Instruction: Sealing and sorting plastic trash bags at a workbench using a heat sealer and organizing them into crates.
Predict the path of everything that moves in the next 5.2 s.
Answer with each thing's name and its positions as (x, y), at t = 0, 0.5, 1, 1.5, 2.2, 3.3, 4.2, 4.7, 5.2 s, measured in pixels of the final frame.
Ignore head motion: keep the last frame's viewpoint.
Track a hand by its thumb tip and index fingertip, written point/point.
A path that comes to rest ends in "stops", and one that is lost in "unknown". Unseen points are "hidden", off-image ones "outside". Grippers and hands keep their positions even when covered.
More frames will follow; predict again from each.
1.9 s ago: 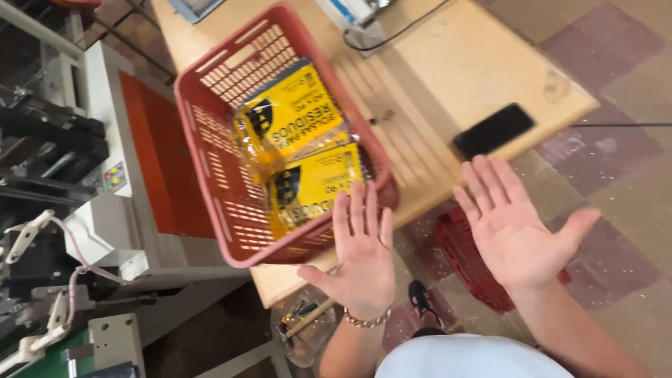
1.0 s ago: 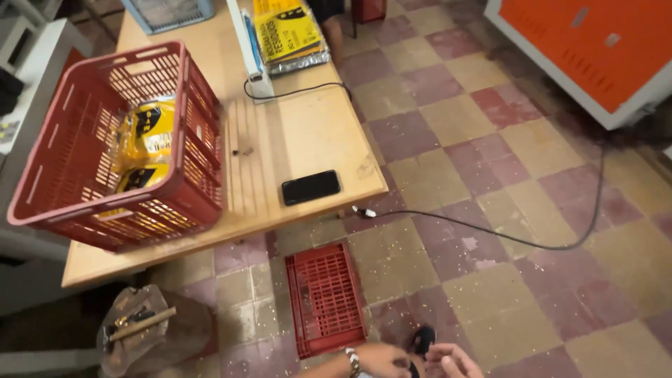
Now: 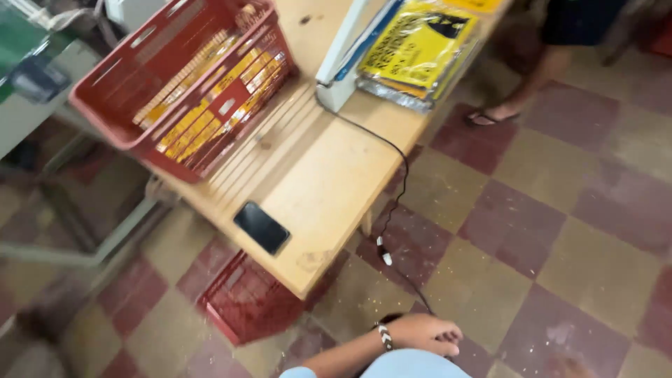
left hand: (454, 348)/(457, 339) (475, 191)/(475, 187) (442, 74)/(439, 76) outside outside outside outside outside outside
right hand: (560, 324)/(556, 336) (462, 164)/(455, 162) outside outside outside outside outside outside unknown

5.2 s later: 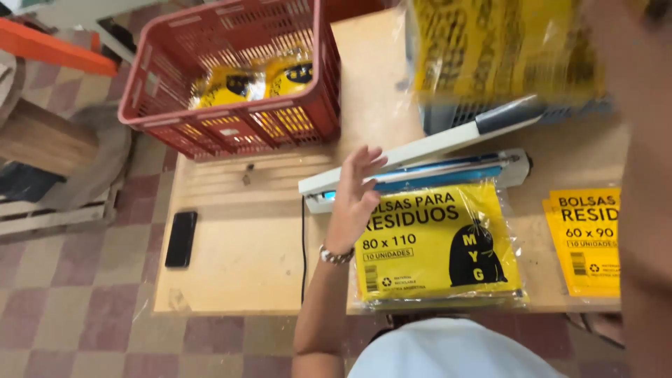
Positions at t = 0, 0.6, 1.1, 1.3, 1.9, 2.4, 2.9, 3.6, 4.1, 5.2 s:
yellow 60x90 trash bag pack: (469, 133) (438, 274) (424, 267) (421, 263) (421, 238) (419, 238) stops
left hand: (377, 197)/(367, 152) (368, 270)/(373, 255) (369, 221)/(375, 223) (359, 219)/(366, 222) (354, 204)/(360, 214) (353, 204)/(359, 212) (353, 204)/(359, 213) (377, 208)/(370, 222) (380, 210)/(370, 222) (383, 218)/(371, 211)

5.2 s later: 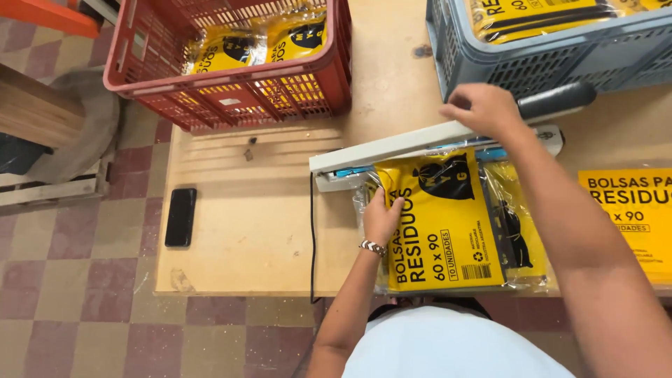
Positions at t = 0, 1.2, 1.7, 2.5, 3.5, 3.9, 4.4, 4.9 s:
yellow 60x90 trash bag pack: (439, 220) (428, 249) (430, 243) (437, 233) (444, 219) stops
left hand: (406, 199)/(390, 191) (375, 186)/(376, 185) (370, 183)/(371, 184) (373, 188)/(372, 190) (369, 175)/(372, 186) (272, 172)/(327, 148) (266, 223)/(301, 191) (279, 213)/(310, 197)
right hand: (436, 109)/(449, 111) (467, 190)/(464, 189) (477, 178)/(474, 171) (481, 161)/(496, 159) (429, 124)/(447, 131) (427, 128)/(448, 139) (426, 130)/(447, 139) (421, 135)/(445, 138)

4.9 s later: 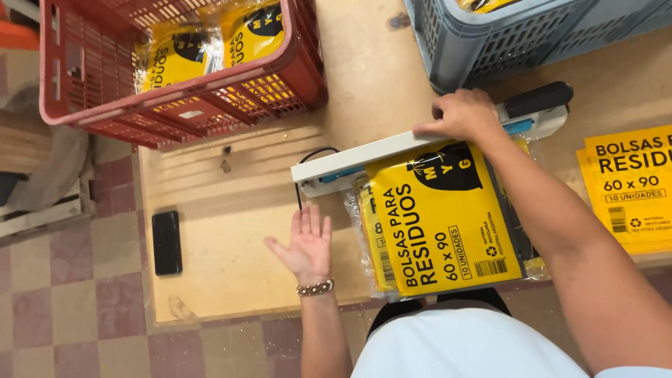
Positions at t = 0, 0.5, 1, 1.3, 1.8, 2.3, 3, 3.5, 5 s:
yellow 60x90 trash bag pack: (443, 218) (442, 214) (445, 219) (446, 221) (411, 247) (299, 275) (258, 235) (265, 251) (265, 251)
yellow 60x90 trash bag pack: outside outside outside outside outside outside outside outside (440, 232)
left hand: (267, 237)/(298, 214) (376, 210)/(367, 207) (393, 196)/(383, 203) (414, 204)/(392, 201) (375, 243)/(368, 239) (266, 280)/(253, 275) (280, 242)/(244, 236) unknown
right hand: (411, 129)/(438, 125) (413, 126)/(441, 126) (416, 127)/(443, 127) (420, 108)/(435, 110) (382, 196)/(381, 168) (296, 239)/(318, 224) outside outside (485, 165)/(486, 168)

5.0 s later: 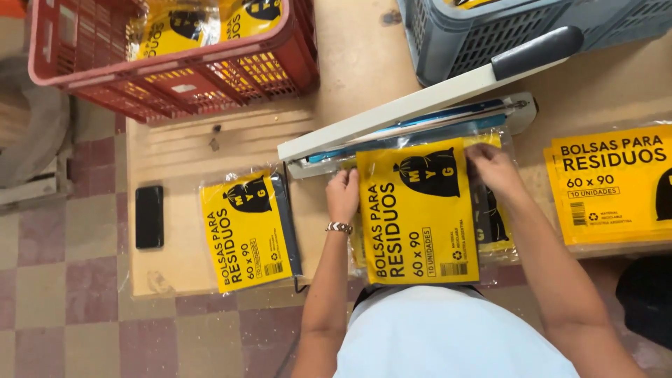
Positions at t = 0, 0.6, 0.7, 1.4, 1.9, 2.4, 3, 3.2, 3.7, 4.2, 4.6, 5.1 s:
white lever heat sealer: (418, 118) (418, 118) (418, 118) (415, 124) (409, 128) (419, 125) (418, 120) (411, 119) stops
yellow 60x90 trash bag pack: (417, 213) (415, 195) (413, 198) (411, 194) (406, 191) (409, 194) (413, 206) (414, 209) (337, 266) (252, 249) (240, 235) (254, 205)
left hand: (355, 173)/(357, 182) (346, 158)/(349, 166) (346, 158)/(351, 170) (359, 168)/(357, 188) (365, 180)/(365, 194) (363, 176)/(364, 196) (383, 188)/(373, 193) (381, 196)/(379, 197) (313, 243)/(309, 238) (225, 238)/(224, 249) (216, 222)/(191, 224) (276, 209)/(254, 207)
right hand: (462, 151)/(463, 155) (435, 112)/(444, 118) (413, 95)/(430, 96) (398, 112)/(422, 114) (404, 111)/(431, 110) (399, 112)/(428, 112) (406, 91)/(416, 87) (390, 111)/(393, 101) (316, 188)/(342, 185) (301, 198)/(299, 202) (498, 76)/(494, 71) outside

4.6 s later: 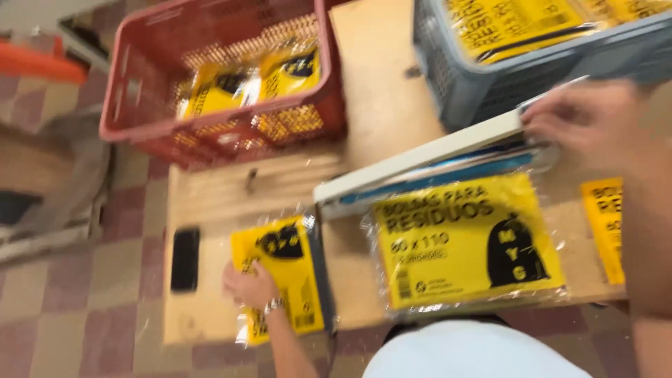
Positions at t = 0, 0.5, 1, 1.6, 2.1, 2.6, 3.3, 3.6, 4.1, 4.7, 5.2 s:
yellow 60x90 trash bag pack: (278, 275) (304, 242) (301, 251) stops
yellow 60x90 trash bag pack: (514, 23) (495, 9) outside (470, 200) (452, 254) (447, 250) (451, 236) (446, 237) (450, 241) stops
left hand: (253, 262)/(230, 265) (318, 248)/(298, 246) (416, 187)/(426, 166) unknown
right hand: (531, 119)/(527, 115) (539, 27)/(571, 24) (574, 4)/outside (511, 244)/(503, 210) (505, 235)/(500, 216) (487, 183)/(490, 184) (478, 159)/(479, 156) (430, 133)/(456, 132) (430, 152)/(449, 153) stops

